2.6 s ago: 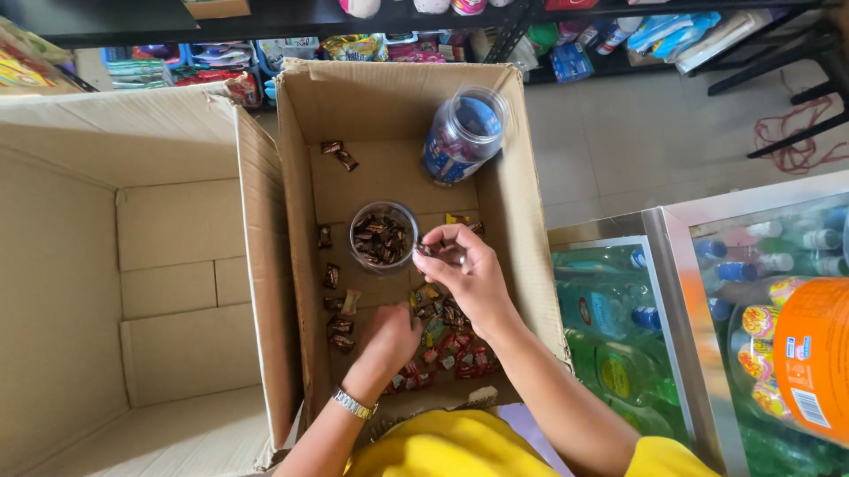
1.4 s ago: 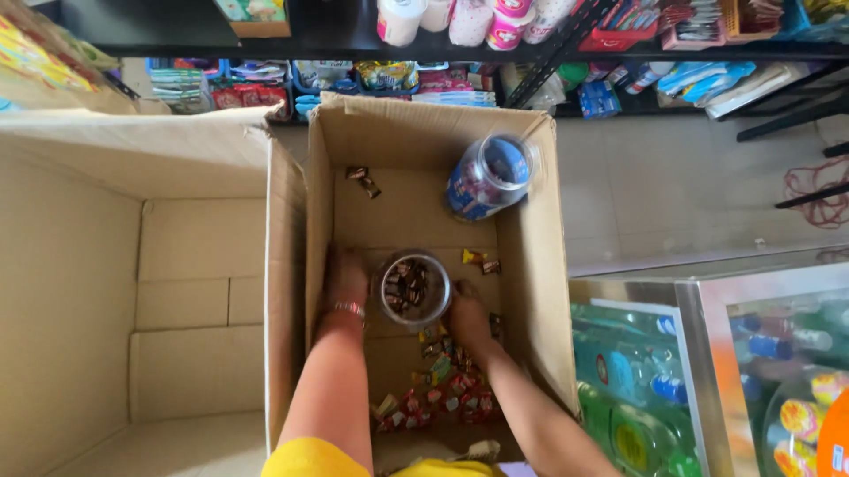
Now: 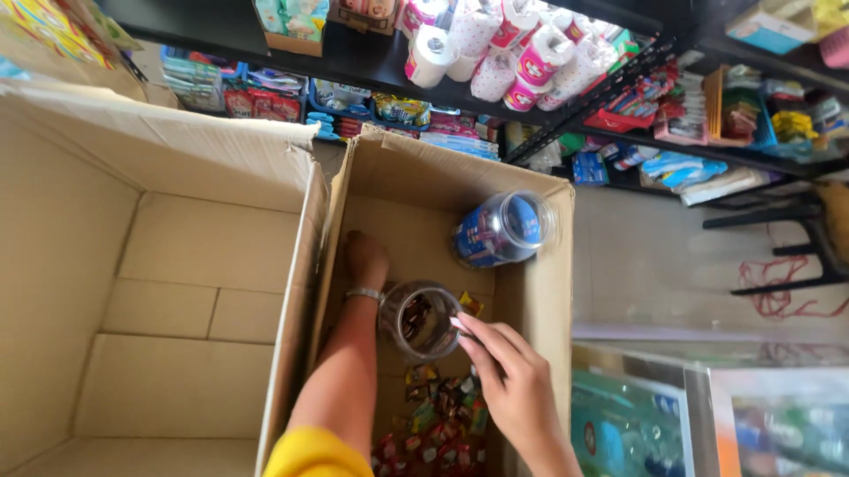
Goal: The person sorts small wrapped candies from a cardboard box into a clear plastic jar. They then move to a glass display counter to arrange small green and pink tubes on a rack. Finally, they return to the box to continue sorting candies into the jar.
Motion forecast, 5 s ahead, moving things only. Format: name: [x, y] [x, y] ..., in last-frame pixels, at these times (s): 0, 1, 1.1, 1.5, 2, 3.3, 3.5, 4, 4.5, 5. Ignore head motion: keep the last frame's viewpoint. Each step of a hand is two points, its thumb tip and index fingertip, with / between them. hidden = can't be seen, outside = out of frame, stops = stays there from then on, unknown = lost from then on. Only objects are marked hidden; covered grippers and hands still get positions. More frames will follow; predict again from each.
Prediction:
handful of brown wrapped candies: [294, 417] [294, 417] [294, 417] [294, 417] hidden [476, 315] [471, 315] [475, 319] [483, 333] [488, 327]
left hand: [376, 240]/[370, 238] [421, 289]/[393, 298] [420, 288]/[397, 300] [401, 286]/[396, 279] [366, 331]/[368, 325] [458, 325]/[453, 299] [452, 319]/[445, 291] [452, 328]/[431, 305] [443, 315]/[421, 291] [465, 324]/[456, 305]
right hand: [467, 343]/[466, 313] [498, 344]/[487, 312] [495, 346]/[479, 312] [455, 330]/[450, 307] [363, 374]/[356, 344] [474, 307]/[462, 302] [467, 305]/[462, 303] [467, 306]/[458, 299] [469, 317]/[451, 315] [474, 316]/[453, 325]

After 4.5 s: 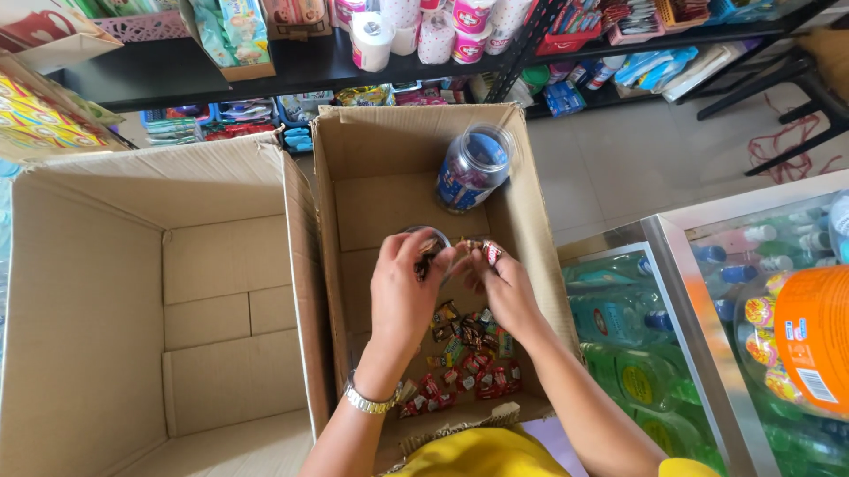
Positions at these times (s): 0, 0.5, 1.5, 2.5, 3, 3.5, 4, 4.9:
handful of brown wrapped candies: [478, 252] [481, 246] [459, 237] hidden hidden hidden hidden hidden
small bunch of dark wrapped candies: hidden hidden hidden hidden hidden hidden [459, 274] [443, 257]
left hand: [448, 250]/[426, 233] [469, 256]/[461, 242] [477, 239]/[471, 227] [411, 342]/[412, 343] [428, 303]/[433, 292] [430, 297]/[430, 290] [419, 307]/[420, 296] [380, 260]/[376, 256]
right hand: [476, 253]/[461, 256] [479, 251]/[463, 262] [478, 266]/[473, 272] [440, 321]/[434, 308] [459, 328]/[469, 311] [439, 315]/[438, 295] [466, 263]/[458, 266] [421, 225]/[399, 230]

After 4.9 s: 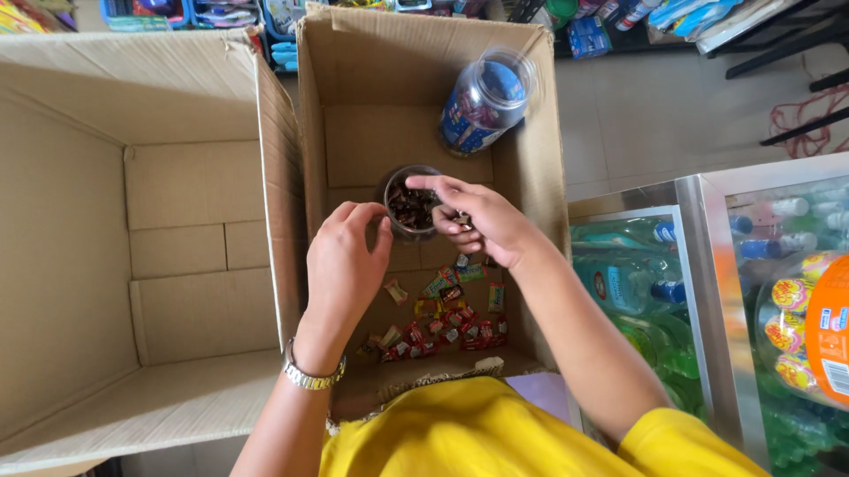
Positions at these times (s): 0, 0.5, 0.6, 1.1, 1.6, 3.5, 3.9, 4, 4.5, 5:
clear plastic jar of brown candies: [413, 201] [413, 201] [413, 201] [413, 201] [413, 201] hidden [471, 250] [492, 236] stops
small bunch of dark wrapped candies: [460, 221] [440, 191] hidden hidden hidden hidden hidden hidden hidden hidden
brown wrapped candy: hidden hidden hidden hidden hidden [562, 365] [549, 357] [552, 354] [559, 358] [558, 337]
left hand: [387, 219]/[383, 213] [415, 251]/[408, 252] [426, 263]/[418, 264] [455, 310]/[456, 304] [448, 321]/[448, 317] unknown
right hand: [440, 181]/[413, 182] [420, 192]/[411, 164] [435, 187]/[420, 166] [495, 281]/[496, 256] [486, 255]/[482, 238] [564, 380]/[560, 373] [553, 368]/[550, 366] [554, 363]/[551, 362] [556, 368]/[560, 364] [549, 340]/[552, 331]

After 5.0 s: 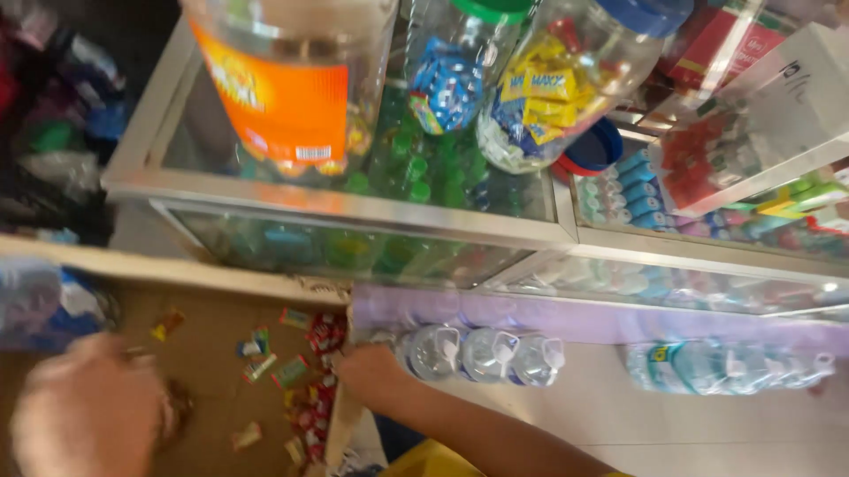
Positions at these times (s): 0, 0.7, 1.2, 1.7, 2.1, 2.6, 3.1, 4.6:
clear plastic jar of brown candies: [162, 408] [182, 375] [182, 436] outside stops
brown wrapped candy: [347, 381] [319, 369] [167, 401] hidden hidden hidden hidden hidden
left hand: [172, 359]/[155, 362] [165, 387]/[150, 397] [181, 398]/[179, 395] [126, 434]/[88, 439] outside outside outside outside
right hand: [352, 380]/[349, 371] [329, 376]/[340, 370] [179, 399]/[188, 383] [144, 442]/[154, 415] [295, 377]/[294, 374] [290, 434]/[274, 441] [283, 409]/[276, 404] [285, 409]/[285, 408]

